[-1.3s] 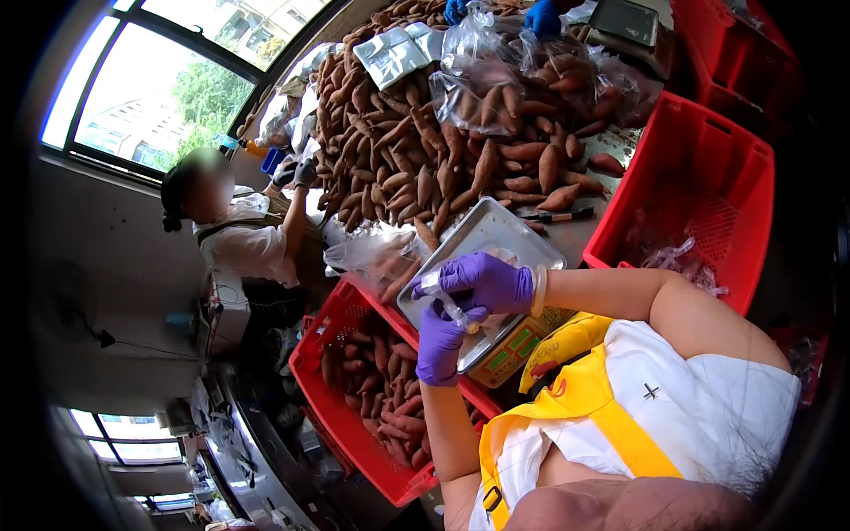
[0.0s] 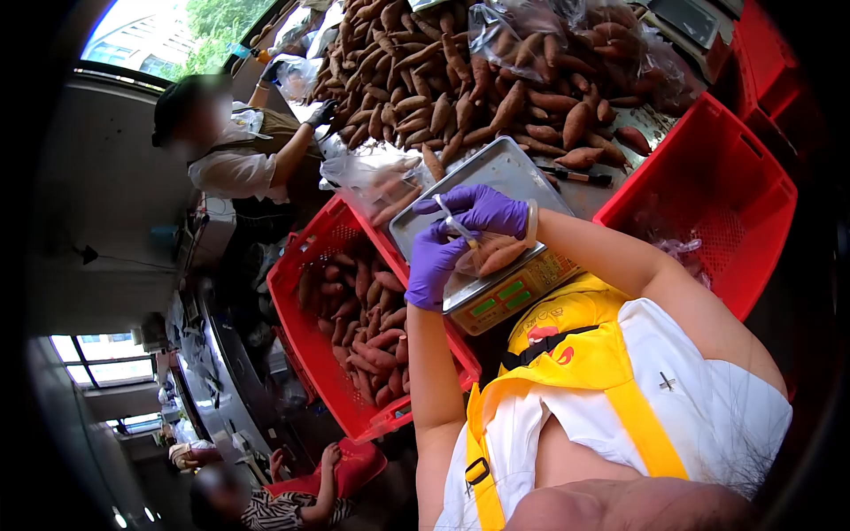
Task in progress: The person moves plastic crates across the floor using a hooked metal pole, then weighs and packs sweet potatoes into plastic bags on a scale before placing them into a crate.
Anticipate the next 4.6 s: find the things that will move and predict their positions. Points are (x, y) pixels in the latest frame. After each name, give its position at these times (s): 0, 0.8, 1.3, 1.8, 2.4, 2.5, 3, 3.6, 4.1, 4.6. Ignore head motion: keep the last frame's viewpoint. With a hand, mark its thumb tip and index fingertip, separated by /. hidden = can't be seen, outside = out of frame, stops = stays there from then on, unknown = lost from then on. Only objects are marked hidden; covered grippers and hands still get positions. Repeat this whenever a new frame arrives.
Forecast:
knotted clear bag of sweet potatoes: (486, 252) (476, 241) (558, 206) (630, 177) (687, 184) stops
open clear bag of sweet potatoes: (521, 42) (521, 42) (521, 42) (521, 42) (521, 42) (521, 42) (513, 44) (443, 97) (480, 217) (466, 218)
left hand: (467, 232)/(464, 218) (398, 293)/(393, 280) (417, 338)/(417, 326) unknown
right hand: (448, 225)/(427, 209) (527, 222)/(527, 162) (476, 258)/(457, 214) (650, 163)/(646, 151) (690, 159)/(698, 155) (684, 125)/(697, 121) (500, 6)/outside (414, 2)/(401, 11) (536, 183)/(518, 186) (479, 263)/(456, 257)

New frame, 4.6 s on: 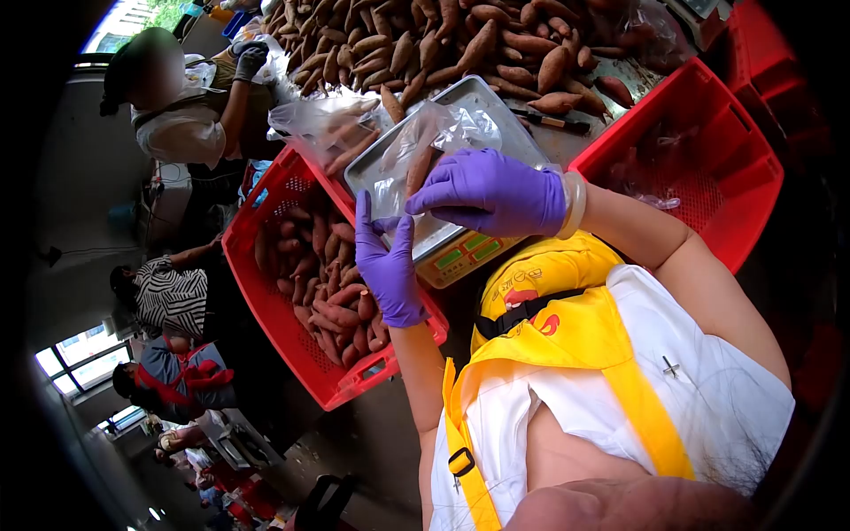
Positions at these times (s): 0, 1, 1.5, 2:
open clear bag of sweet potatoes: (428, 162) (438, 174) (442, 169) (449, 166)
left hand: (408, 219)/(370, 196) (357, 227)/(374, 181) (365, 223)/(374, 179) (378, 224)/(368, 216)
right hand: (444, 213)/(416, 207) (483, 191)/(468, 178) (451, 140)/(447, 125) (518, 3)/(495, 10)

